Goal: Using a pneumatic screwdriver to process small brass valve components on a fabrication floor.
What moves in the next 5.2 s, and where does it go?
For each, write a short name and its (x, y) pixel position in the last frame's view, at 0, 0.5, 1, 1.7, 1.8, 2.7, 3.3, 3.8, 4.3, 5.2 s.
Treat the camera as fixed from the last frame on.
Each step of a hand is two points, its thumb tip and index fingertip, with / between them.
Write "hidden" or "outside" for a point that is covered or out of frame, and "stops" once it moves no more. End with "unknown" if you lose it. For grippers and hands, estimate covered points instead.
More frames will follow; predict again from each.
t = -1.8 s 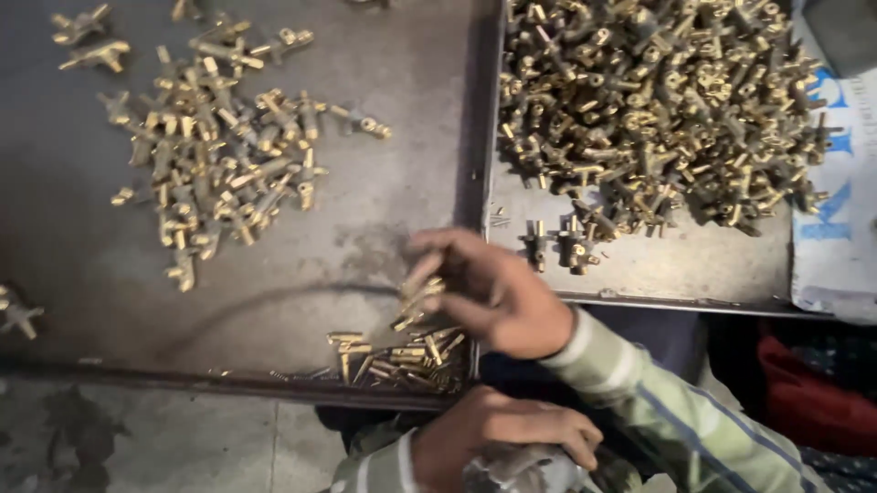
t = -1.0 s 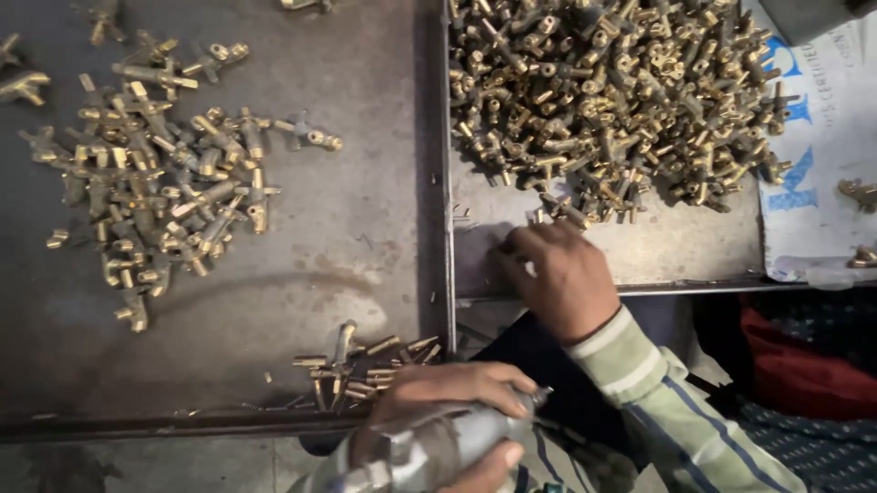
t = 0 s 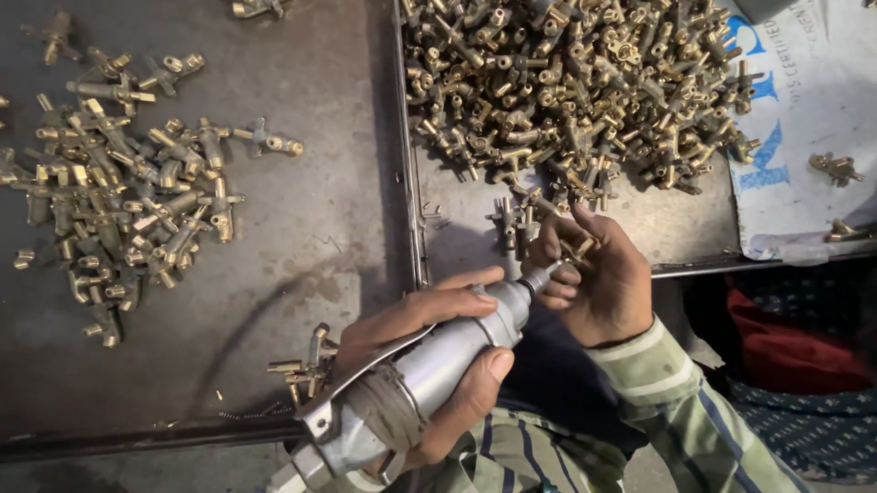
silver pneumatic screwdriver: (418, 379) (428, 387) (421, 379) (397, 399) (386, 385) (424, 382) (395, 360) (404, 353) (430, 398) (397, 357)
brass valve: (578, 252) (581, 261) (554, 276) hidden hidden hidden hidden hidden hidden hidden
brass valve: (506, 225) (506, 225) (506, 225) (502, 251) (525, 226) (584, 265) (591, 274) (579, 271) (584, 265) (587, 277)
left hand: (502, 360)/(488, 304) (506, 375)/(491, 310) (494, 373)/(488, 315) (471, 389)/(471, 345) (467, 374)/(461, 321) (504, 374)/(491, 311) (470, 341)/(460, 286) (469, 338)/(458, 286) (502, 378)/(480, 316) (458, 331)/(452, 288)
right hand: (585, 209)/(562, 249) (581, 215)/(569, 266) (564, 217)/(548, 258) (502, 262)/(502, 243) (520, 253)/(519, 211) (581, 221)/(573, 267) (592, 230)/(573, 274) (590, 226)/(570, 267) (581, 224)/(572, 270) (591, 234)/(572, 276)

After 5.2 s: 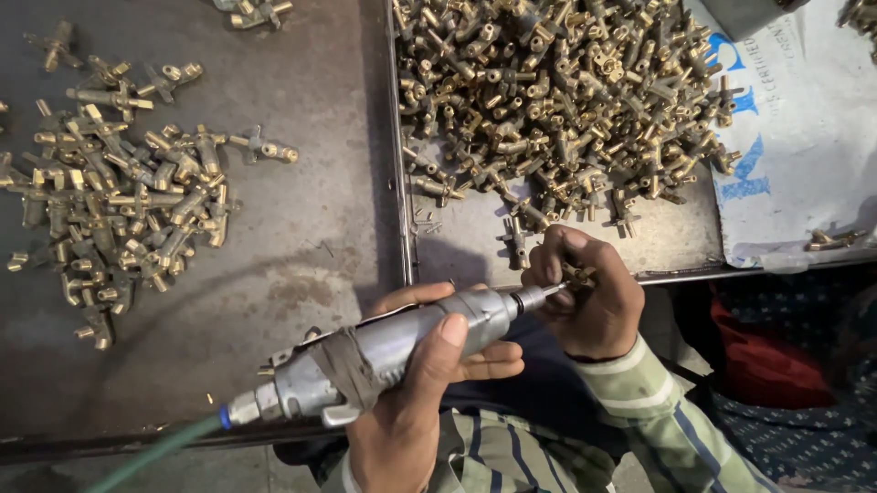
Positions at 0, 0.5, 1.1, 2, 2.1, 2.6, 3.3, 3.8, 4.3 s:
silver pneumatic screwdriver: (391, 351) (386, 342) (391, 342) (415, 365) (437, 376) (388, 380) (430, 374) (437, 392) (447, 391)
brass valve: (577, 277) (578, 278) (577, 278) (574, 215) hidden hidden hidden hidden hidden
brass valve: (515, 241) (515, 241) (515, 241) (515, 241) (515, 241) (515, 245) (582, 264) (582, 272) (574, 272)
left hand: (449, 324)/(444, 285) (443, 313)/(443, 280) (449, 312)/(446, 279) (490, 358)/(478, 310) (507, 375)/(496, 329) (462, 364)/(456, 314) (511, 366)/(497, 300) (517, 382)/(503, 332) (523, 384)/(507, 327)
right hand: (579, 234)/(562, 275) (582, 235)/(563, 276) (577, 239)/(566, 274) (543, 236)/(558, 257) (569, 193)/(555, 178) (518, 258)/(519, 229) (585, 223)/(571, 267) (574, 235)/(574, 280) (564, 235)/(564, 283)

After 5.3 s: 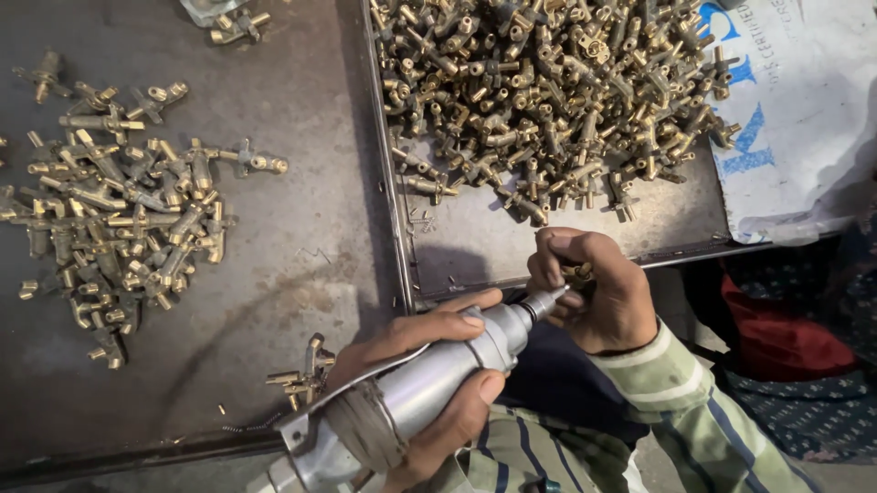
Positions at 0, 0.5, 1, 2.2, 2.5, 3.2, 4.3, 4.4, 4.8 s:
silver pneumatic screwdriver: (411, 393) (422, 398) (434, 405) (475, 449) (414, 434) (393, 379) (401, 382) (399, 380) (406, 394)
brass valve: (577, 273) (568, 264) (569, 273) (339, 323) (280, 336) stops
brass valve: hidden hidden hidden hidden hidden (558, 247) (557, 257) (540, 263) (417, 289)
left hand: (491, 385)/(470, 320) (500, 384)/(473, 326) (505, 383)/(474, 329) (543, 452)/(533, 399) (487, 435)/(471, 389) (475, 362)/(462, 308) (479, 366)/(471, 309) (473, 367)/(465, 314) (479, 388)/(476, 342)
right hand: (564, 237)/(565, 275) (562, 228)/(548, 274) (556, 233)/(560, 279) (446, 236)/(434, 208) (457, 204)/(434, 188) (569, 199)/(542, 246) (552, 223)/(549, 264) (529, 226)/(537, 264) (495, 217)/(474, 190)

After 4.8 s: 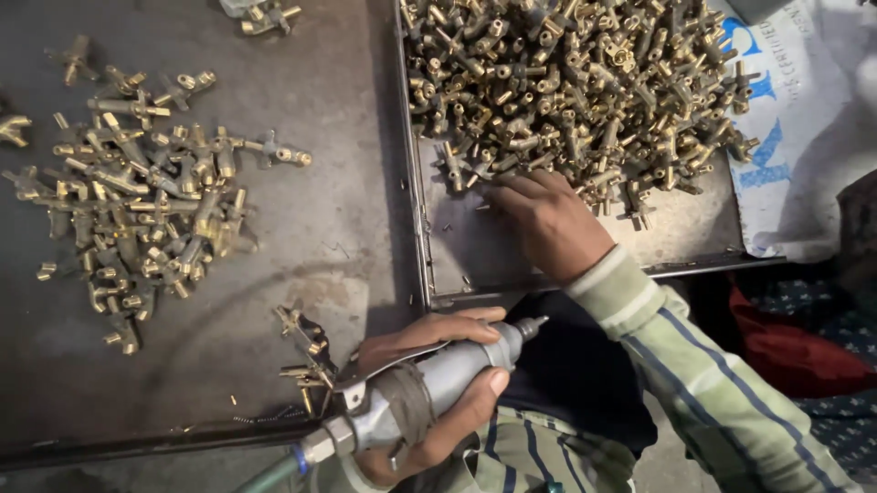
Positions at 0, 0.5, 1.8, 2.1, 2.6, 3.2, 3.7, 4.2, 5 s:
silver pneumatic screwdriver: (422, 388) (385, 360) (459, 406) (445, 412) (424, 391) (385, 366) (384, 351) (435, 371) (410, 355)
brass valve: (434, 285) (242, 317) stops
brass valve: (496, 203) (559, 221) (571, 270) (572, 268) (558, 275) hidden hidden hidden hidden
brass valve: (536, 207) (536, 207) (536, 207) (536, 207) (536, 207) (527, 224) (562, 229) (582, 257) (589, 268)
left hand: (494, 384)/(493, 339) (459, 338)/(449, 292) (472, 420)/(524, 395) (494, 411)/(518, 383) (503, 383)/(498, 336) (462, 357)/(452, 308) (473, 321)/(464, 280) (514, 355)/(506, 304) (478, 330)/(474, 281)
right hand: (511, 217)/(491, 189) (590, 203)/(549, 209) (559, 242)/(563, 283) (561, 239)/(567, 283) (543, 250)/(547, 281) (537, 240)/(524, 217) (581, 216)/(552, 220) (584, 217)/(571, 261) (593, 229)/(577, 268)

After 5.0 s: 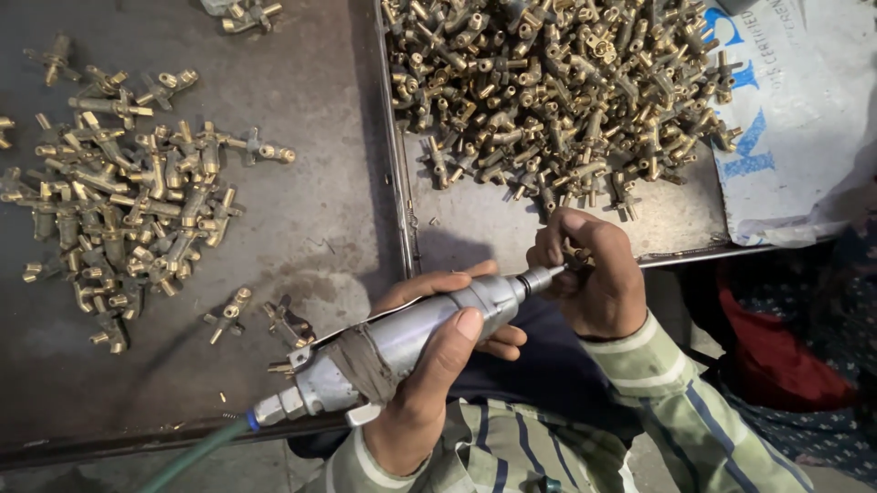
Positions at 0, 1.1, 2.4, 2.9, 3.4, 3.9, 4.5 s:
silver pneumatic screwdriver: (397, 346) (368, 352) (409, 352) (398, 355) (409, 353) (360, 352) (419, 361)
brass valve: hidden (558, 215) (577, 222) (553, 245) (111, 230) stops
brass valve: hidden hidden hidden hidden (551, 194) (555, 219) (573, 240)
left hand: (464, 319)/(460, 272) (446, 320)/(441, 271) (481, 330)/(465, 277) (476, 324)/(463, 272) (482, 340)/(479, 300) (441, 321)/(428, 274) (499, 340)/(485, 284)
right hand: (578, 217)/(564, 257) (585, 186)/(549, 208) (587, 180)/(565, 235) (540, 200)/(538, 231) (552, 219)/(552, 197) (558, 223)/(537, 204) (571, 199)/(561, 244)

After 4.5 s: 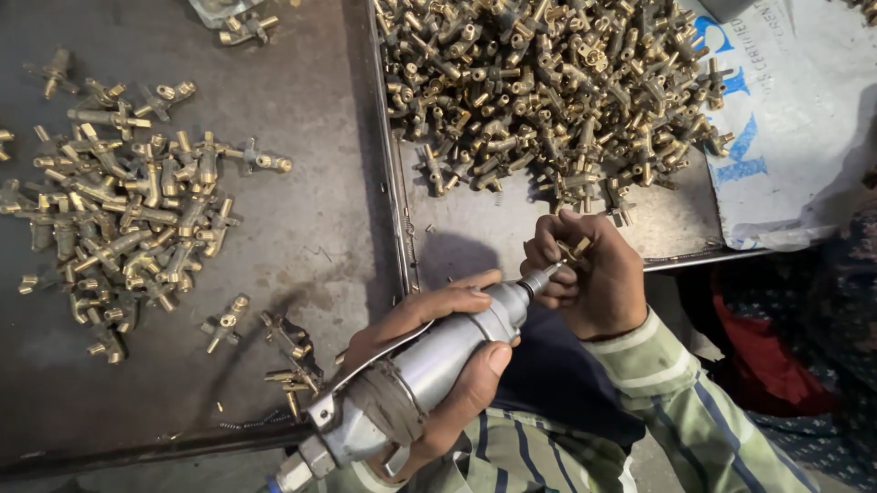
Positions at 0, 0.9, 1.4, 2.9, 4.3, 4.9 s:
brass valve: (571, 252) (569, 254) (562, 263) (550, 252) hidden hidden
brass valve: (432, 170) (432, 170) (432, 170) (432, 170) (563, 250) (573, 260)
left hand: (498, 355)/(484, 299) (499, 361)/(483, 302) (497, 358)/(487, 303) (490, 374)/(486, 324) (488, 355)/(472, 298) (496, 385)/(478, 325)
right hand: (570, 211)/(560, 255) (564, 219)/(560, 260) (557, 224)/(554, 267) (523, 233)/(530, 247) (569, 202)/(548, 252) (562, 228)/(562, 267)

